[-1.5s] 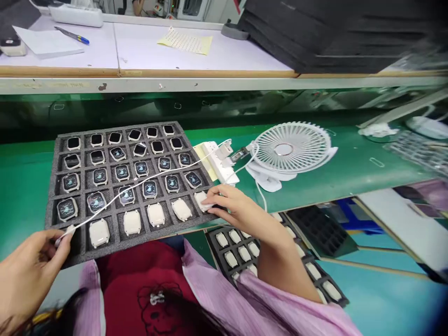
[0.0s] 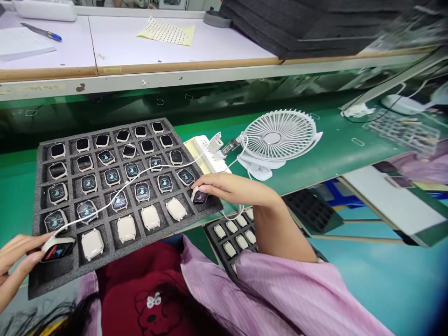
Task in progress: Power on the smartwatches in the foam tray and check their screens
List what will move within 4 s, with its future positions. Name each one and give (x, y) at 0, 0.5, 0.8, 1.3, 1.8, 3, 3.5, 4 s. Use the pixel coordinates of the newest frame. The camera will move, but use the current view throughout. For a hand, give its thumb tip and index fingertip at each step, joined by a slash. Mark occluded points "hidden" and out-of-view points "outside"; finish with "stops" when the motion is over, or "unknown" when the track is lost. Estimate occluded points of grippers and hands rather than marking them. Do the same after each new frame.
white charging cable: hidden hidden hidden (135, 178) (128, 175) (129, 164) stops
white charging cable: (234, 215) (233, 215) (228, 192) (216, 225) (217, 226) (249, 194) (280, 191) (264, 199)
right hand: (198, 188)/(191, 193) (197, 189)/(191, 195) (186, 209)/(177, 214) (179, 209)/(168, 207) (172, 205)/(165, 210) (154, 227)/(151, 222) (144, 210)/(144, 214) (146, 208)/(151, 216)

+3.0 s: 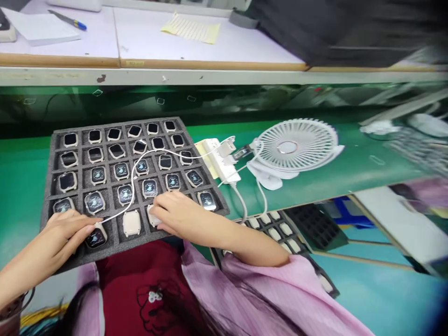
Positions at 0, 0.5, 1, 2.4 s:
white charging cable: (263, 201) (295, 201) (279, 207) (227, 203)
white smartwatch: (96, 236) (98, 235) (100, 234) (105, 236)
right hand: (160, 224)/(157, 218) (153, 206)/(152, 210) (154, 204)/(158, 213) (155, 207)/(154, 211)

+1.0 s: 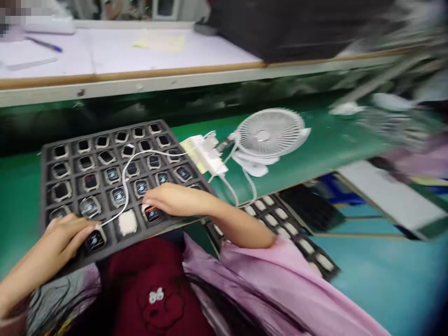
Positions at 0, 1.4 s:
white charging cable: (252, 189) (212, 193)

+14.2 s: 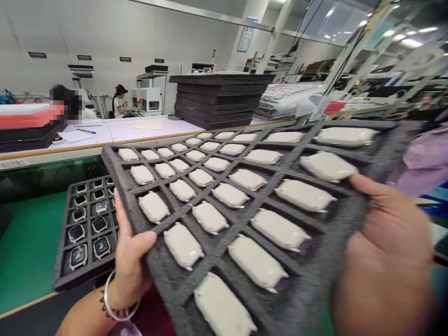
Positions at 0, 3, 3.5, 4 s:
white charging cable: hidden (201, 167) (220, 169) (196, 191)
foam tray of white watches: (227, 205) (129, 202) stops
white smartwatch: (127, 154) hidden hidden (83, 177)
white smartwatch: (149, 154) (98, 181) stops
left hand: (153, 224)/(119, 190) (156, 185)/(162, 199) unknown
right hand: (317, 177)/(299, 170) (171, 171)/(161, 167) (244, 137)/(244, 139) (192, 158)/(191, 163)

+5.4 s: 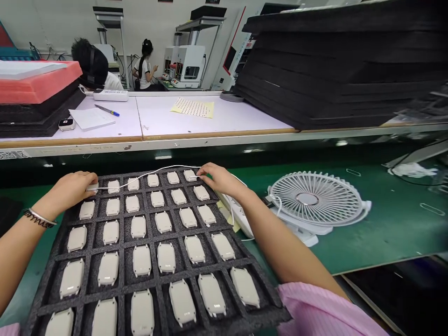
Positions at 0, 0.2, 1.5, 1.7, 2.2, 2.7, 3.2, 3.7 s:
white charging cable: (150, 172) (142, 171) (150, 166) (152, 162) (152, 162) (148, 164) (139, 172) (141, 172)
white charging cable: (240, 181) (246, 240) (242, 187) (236, 185) (202, 184) (230, 184) (222, 181) (222, 181)
left hand: (96, 191)/(95, 185) (94, 180)/(92, 179) (105, 178)/(101, 179) (116, 190)/(113, 190) (121, 193)/(120, 185) (115, 191)/(117, 187) (119, 176)/(119, 182) (119, 176)/(118, 183)
right hand: (201, 177)/(196, 177) (192, 181)/(186, 176) (179, 172)/(174, 173) (175, 183)/(169, 180) (171, 175)/(168, 177) (162, 170)/(168, 180) (165, 170)/(168, 180) (167, 169)/(162, 172)

